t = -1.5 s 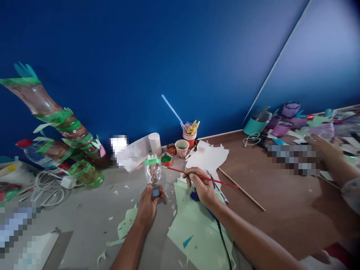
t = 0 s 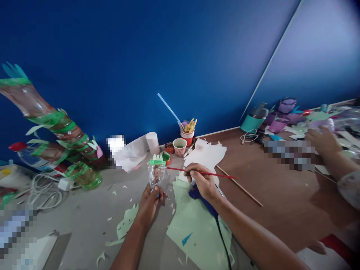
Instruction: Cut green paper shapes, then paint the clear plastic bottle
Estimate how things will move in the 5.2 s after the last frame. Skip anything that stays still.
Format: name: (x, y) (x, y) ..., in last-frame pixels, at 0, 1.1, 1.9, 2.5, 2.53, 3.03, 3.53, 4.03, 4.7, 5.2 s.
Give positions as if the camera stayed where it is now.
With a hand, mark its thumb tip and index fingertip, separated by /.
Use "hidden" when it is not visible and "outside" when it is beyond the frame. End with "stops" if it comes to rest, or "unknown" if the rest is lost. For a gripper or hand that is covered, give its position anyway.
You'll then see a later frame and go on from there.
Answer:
long red paintbrush: (198, 173) (202, 171) (200, 176) (201, 176) (202, 176) (201, 177) (203, 176) (200, 179) (201, 180) (200, 187)
right hand: (191, 171)/(186, 173) (193, 172)/(188, 173) (190, 175)/(184, 178) (189, 174)/(184, 177) (190, 174)/(184, 177) (189, 175)/(183, 176) (189, 174)/(184, 176) (188, 176)/(181, 179) (189, 177)/(183, 179) (188, 183)/(180, 184)

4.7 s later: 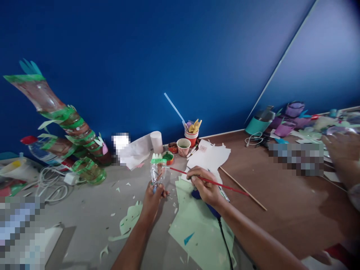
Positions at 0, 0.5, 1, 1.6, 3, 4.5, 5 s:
long red paintbrush: (206, 180) (205, 187) (206, 187) (206, 184) (195, 199) (197, 194) (197, 194)
left hand: (164, 183)/(162, 188) (164, 185)/(162, 187) (164, 184)/(162, 186) (163, 184)/(162, 183) (161, 183)/(158, 182) stops
right hand: (193, 176)/(187, 179) (193, 183)/(184, 183) (193, 183)/(185, 185) (194, 180)/(187, 181) (185, 190)/(174, 191) (186, 187)/(177, 188) (186, 187)/(177, 188)

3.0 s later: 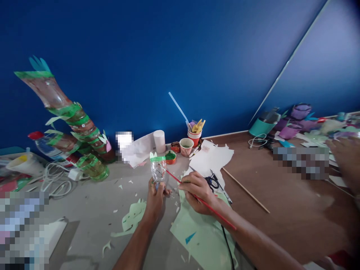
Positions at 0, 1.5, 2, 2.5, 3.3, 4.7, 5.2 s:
long red paintbrush: (198, 198) (201, 194) (201, 194) (203, 189) (198, 197) (202, 190) (201, 188)
left hand: (164, 182)/(161, 180) (163, 182)/(161, 179) (165, 182)/(162, 180) (164, 181)/(161, 179) (164, 181)/(161, 181) (162, 180)/(160, 182) (154, 179)/(160, 177)
right hand: (188, 189)/(177, 190) (189, 187)/(181, 187) (189, 186)/(181, 187) (192, 182)/(183, 183) (188, 190)/(179, 191) (189, 186)/(182, 187) (190, 186)/(184, 190)

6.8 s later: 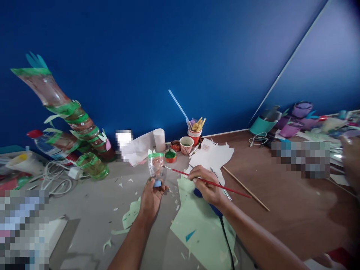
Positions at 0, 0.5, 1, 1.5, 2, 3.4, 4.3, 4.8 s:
long red paintbrush: (206, 181) (198, 188) (202, 183) (209, 173) (207, 176) (205, 185) (207, 185) (211, 183)
left hand: (156, 178)/(158, 177) (159, 178)/(159, 182) (158, 178)/(159, 180) (155, 178)/(160, 181) (164, 181)/(162, 177) stops
right hand: (195, 179)/(188, 182) (187, 186)/(180, 189) (190, 181)/(183, 184) (198, 171)/(192, 173) (197, 174)/(191, 178) (193, 180)/(186, 182) (194, 181)/(188, 182) (197, 178)/(190, 180)

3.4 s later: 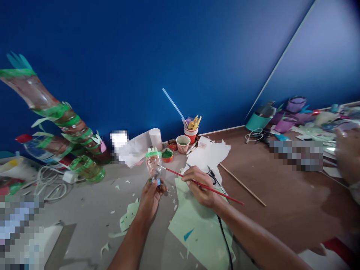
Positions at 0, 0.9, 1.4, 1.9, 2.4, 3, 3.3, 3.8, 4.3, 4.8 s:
long red paintbrush: (201, 184) (203, 185) (207, 182) (206, 177) (205, 176) (205, 179) (208, 177) (206, 181) (203, 184) (198, 187)
right hand: (189, 180)/(182, 182) (191, 180)/(184, 182) (193, 177)/(185, 180) (194, 173)/(187, 176) (195, 172)/(187, 175) (193, 174)/(186, 177) (195, 173)/(188, 175) (193, 178)/(186, 182) (190, 181)/(183, 184) (187, 185)/(181, 189)

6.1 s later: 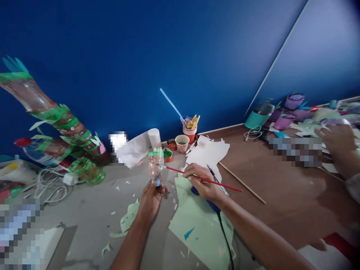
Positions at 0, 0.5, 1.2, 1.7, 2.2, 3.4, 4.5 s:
long red paintbrush: (201, 178) (199, 178) (194, 168) (197, 163) (193, 164) (195, 165) (202, 160)
right hand: (189, 178)/(183, 182) (190, 177)/(183, 182) (190, 168)/(187, 169) (194, 163)/(191, 163) (192, 161)/(188, 163) (193, 161)/(189, 163) (196, 158)/(192, 159)

